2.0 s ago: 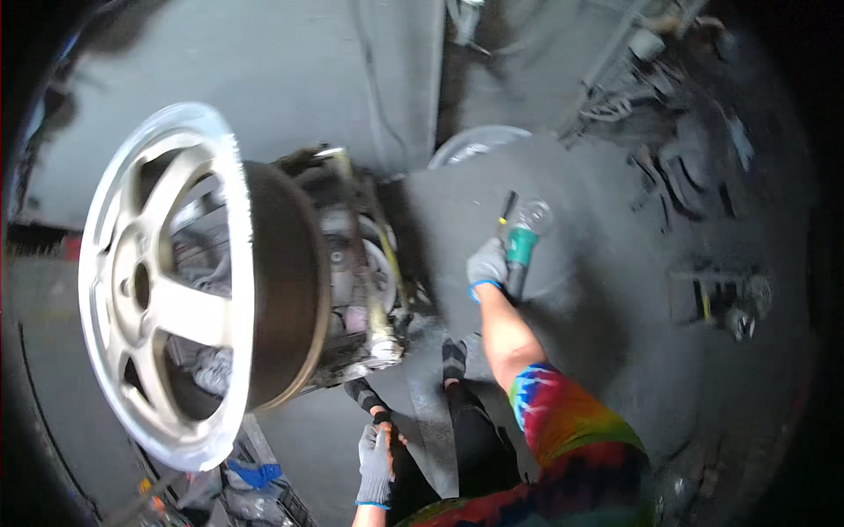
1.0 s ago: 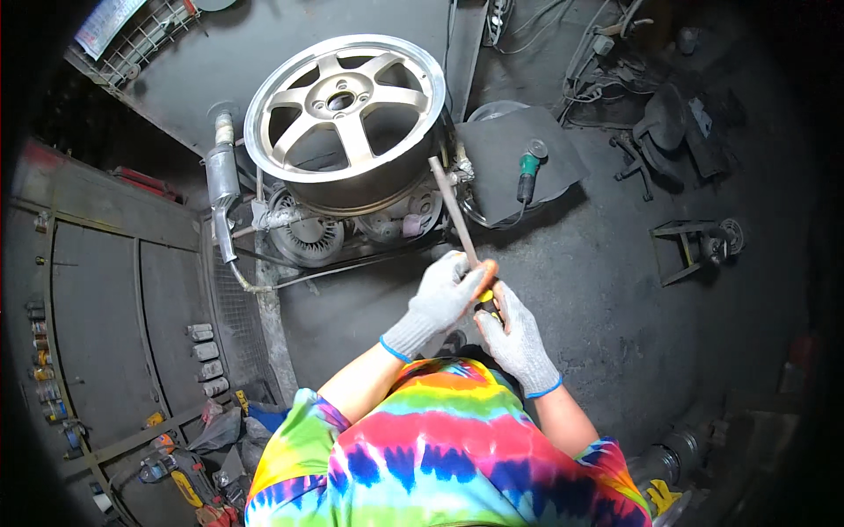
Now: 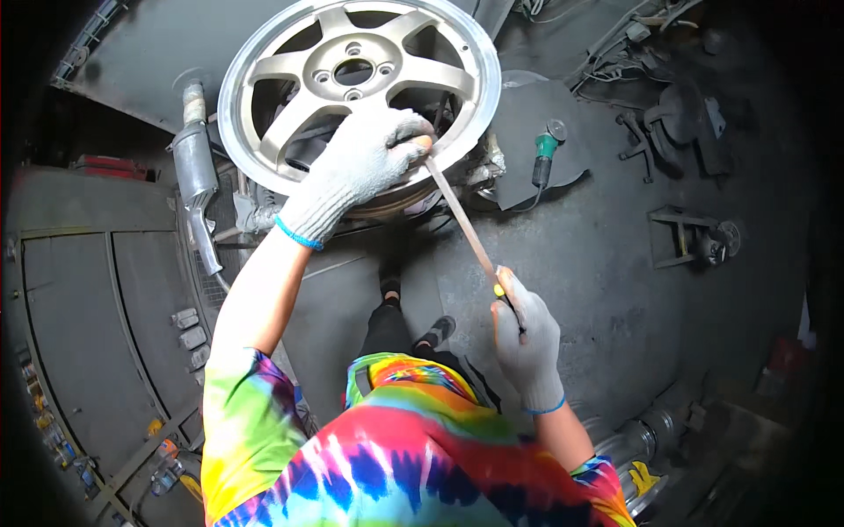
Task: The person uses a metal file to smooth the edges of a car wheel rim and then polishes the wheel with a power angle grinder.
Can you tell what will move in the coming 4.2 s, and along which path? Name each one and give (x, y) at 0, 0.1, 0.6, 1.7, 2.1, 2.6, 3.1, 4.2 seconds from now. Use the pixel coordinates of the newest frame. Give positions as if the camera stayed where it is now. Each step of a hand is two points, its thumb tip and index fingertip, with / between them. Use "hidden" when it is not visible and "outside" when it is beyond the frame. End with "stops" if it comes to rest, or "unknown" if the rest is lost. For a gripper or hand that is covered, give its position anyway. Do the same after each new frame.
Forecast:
metal file with black and yellow handle: (477, 248) (477, 255) (464, 205) (462, 188) (472, 216) (475, 195) (562, 256) (526, 161)
left hand: (425, 144)/(421, 134) (426, 158)/(422, 146) (412, 117)/(401, 109) (411, 119)/(391, 112) (423, 137)/(405, 124) (401, 110)/(383, 91) (443, 294)/(442, 278) (460, 183)/(467, 188)
right hand: (500, 305)/(505, 268) (505, 319)/(507, 286) (498, 273)/(498, 241) (492, 273)/(492, 241) (492, 292)/(496, 262) (508, 253)/(504, 221) (545, 286)/(552, 275) (456, 221)/(454, 218)

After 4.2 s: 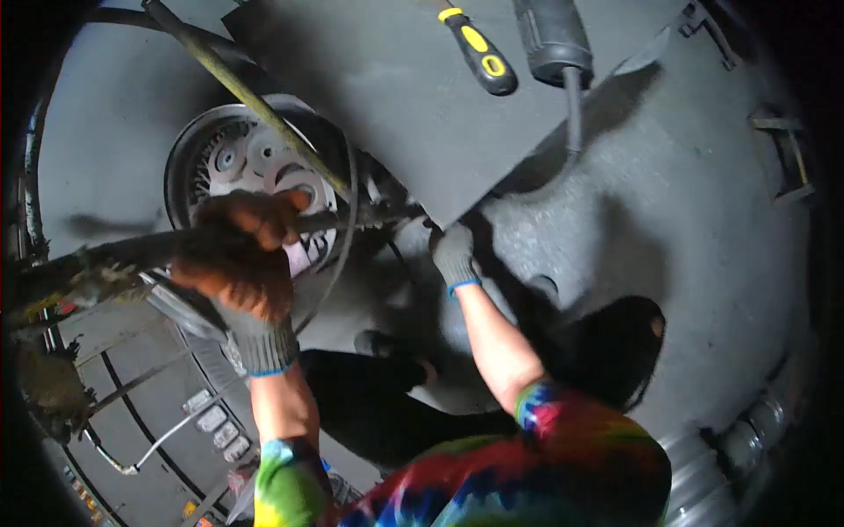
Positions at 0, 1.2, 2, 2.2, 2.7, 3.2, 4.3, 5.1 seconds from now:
metal file with black and yellow handle: (446, 8) (446, 8) (446, 8) (446, 8) (446, 8) (446, 8) (446, 8) outside
left hand: (160, 270)/(251, 228) (129, 312)/(226, 225) (140, 283)/(231, 224) (135, 282)/(233, 227) (141, 279)/(237, 228) (148, 269)/(235, 228) (138, 287)/(243, 226) (300, 313)/(309, 297)
right hand: (434, 225)/(429, 220) (430, 186)/(439, 175) (430, 186)/(440, 172) (433, 188)/(435, 177) (417, 182)/(426, 163) (423, 178)/(429, 164) (420, 165)/(428, 154) (417, 76)/(430, 48)

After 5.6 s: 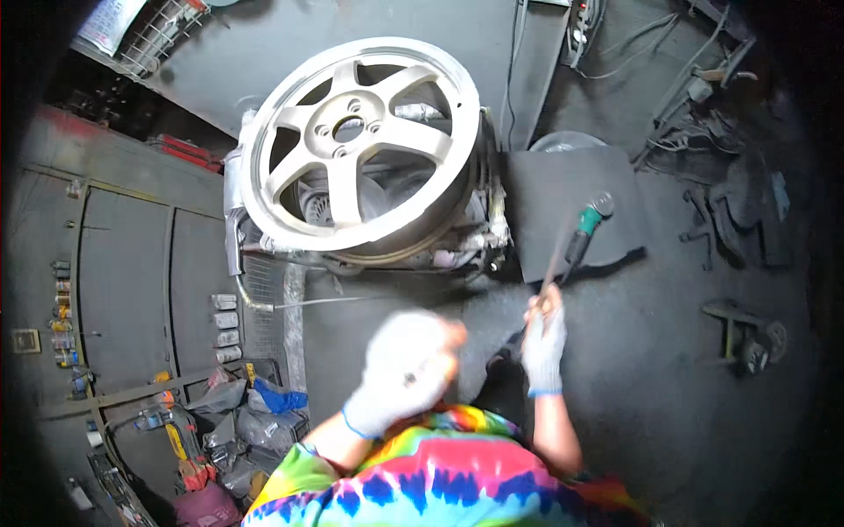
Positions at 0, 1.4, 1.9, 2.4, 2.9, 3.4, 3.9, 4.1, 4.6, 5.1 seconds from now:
metal file with black and yellow handle: (549, 277) (437, 289) (429, 305) (436, 304) (416, 236) (409, 225) (413, 237) (421, 287) (415, 235) (414, 262)
left hand: (445, 355)/(448, 336) (391, 189)/(388, 173) (386, 198)/(383, 182) (390, 199)/(386, 180) (376, 145)/(360, 153) (384, 139)/(363, 139) (386, 149)/(361, 151) (399, 191)/(377, 183) (391, 148)/(366, 145) (391, 177)/(372, 170)
right hand: (531, 308)/(546, 284) (445, 364)/(453, 331) (431, 377)/(439, 338) (440, 372)/(452, 336) (437, 311)/(438, 268) (429, 303)/(432, 260) (420, 305)/(431, 266) (428, 358)/(436, 324) (419, 306)/(427, 270) (420, 335)/(429, 301)

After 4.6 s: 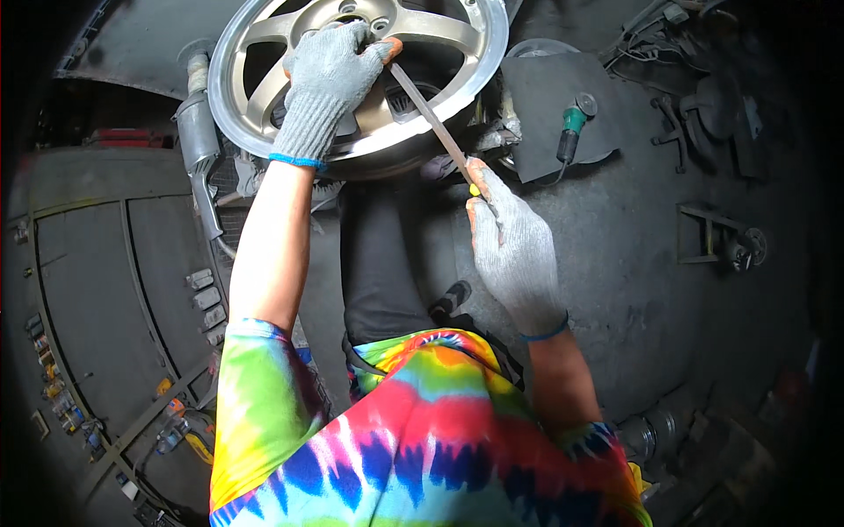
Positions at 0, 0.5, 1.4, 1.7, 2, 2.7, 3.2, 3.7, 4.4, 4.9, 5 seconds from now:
metal file with black and yellow handle: (444, 137) (446, 166) (462, 178) (479, 219) (481, 209) (457, 155) (486, 218) (492, 198) (483, 160) (509, 196) (492, 156)
left hand: (401, 50)/(364, 53) (406, 80)/(376, 78) (415, 81)/(373, 78) (435, 107)/(403, 98) (441, 100)/(396, 92) (422, 68)/(379, 72) (443, 106)/(401, 97) (451, 96)/(410, 87) (440, 71)/(396, 67) (459, 96)/(418, 87) (444, 67)/(405, 64)
right hand: (473, 209)/(478, 168) (476, 242)/(483, 201) (493, 254)/(492, 220) (502, 282)/(506, 246) (503, 267)/(505, 229) (493, 237)/(496, 198) (509, 269)/(514, 235) (520, 258)/(519, 226) (515, 227)/(518, 190) (533, 258)/(535, 219) (523, 221)/(521, 185)

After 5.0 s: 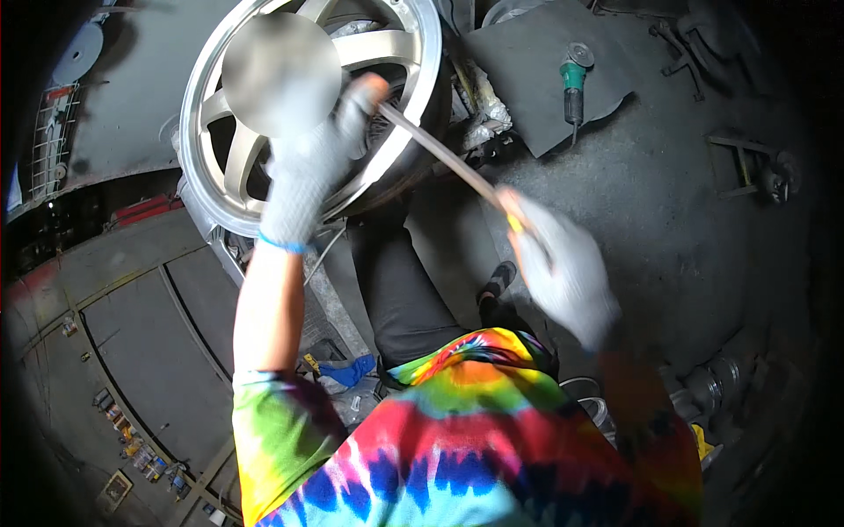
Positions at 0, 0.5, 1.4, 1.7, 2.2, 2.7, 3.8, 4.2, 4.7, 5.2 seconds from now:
metal file with black and yellow handle: (463, 171) (427, 132) (440, 136) (499, 203) (496, 194) (441, 146) (489, 199) (483, 198) (467, 190) (406, 145)
left hand: (382, 91)/(347, 100) (349, 70)/(318, 90) (343, 65)/(316, 87) (397, 123)/(365, 132) (394, 110)/(353, 127) (352, 88)/(319, 108) (392, 113)/(359, 127) (391, 119)/(355, 127) (368, 107)/(332, 126) (326, 87)/(303, 110)
right hand: (514, 233)/(503, 193) (494, 200)/(478, 162) (498, 194)/(480, 149) (544, 261)/(534, 215) (545, 244)/(532, 203) (508, 201)/(491, 164) (536, 254)/(526, 216) (533, 246)/(516, 216) (518, 244)/(502, 208) (487, 210)/(470, 173)

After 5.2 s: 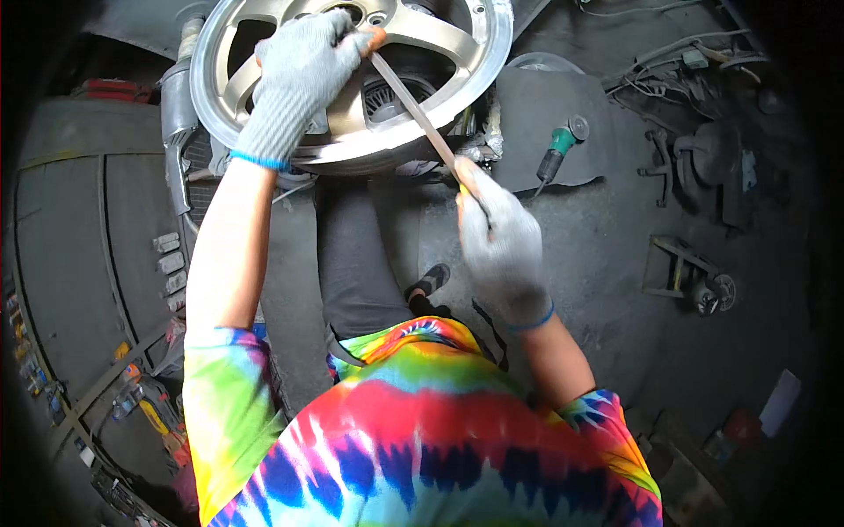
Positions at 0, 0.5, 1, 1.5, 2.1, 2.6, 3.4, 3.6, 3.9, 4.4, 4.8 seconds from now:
metal file with black and yellow handle: (430, 132) (425, 148) (451, 221) (438, 207) (421, 155) (448, 217) (433, 205) (422, 182) (424, 163) (456, 218) (463, 219)
left hand: (392, 45)/(351, 52) (386, 62)/(348, 68) (403, 101)/(365, 101) (390, 90)/(347, 97) (375, 63)/(344, 72) (396, 96)/(363, 100) (394, 87)/(359, 92) (388, 80)/(354, 84) (381, 66)/(350, 71) (402, 91)/(373, 89) (410, 95)/(376, 96)
right hand: (469, 220)/(472, 182) (460, 232)/(464, 195) (472, 270)/(474, 239) (464, 265)/(468, 231) (453, 233)/(455, 203) (471, 275)/(471, 241) (457, 265)/(459, 229) (458, 264)/(463, 224) (454, 244)/(457, 204) (474, 267)/(477, 231) (479, 273)/(485, 236)

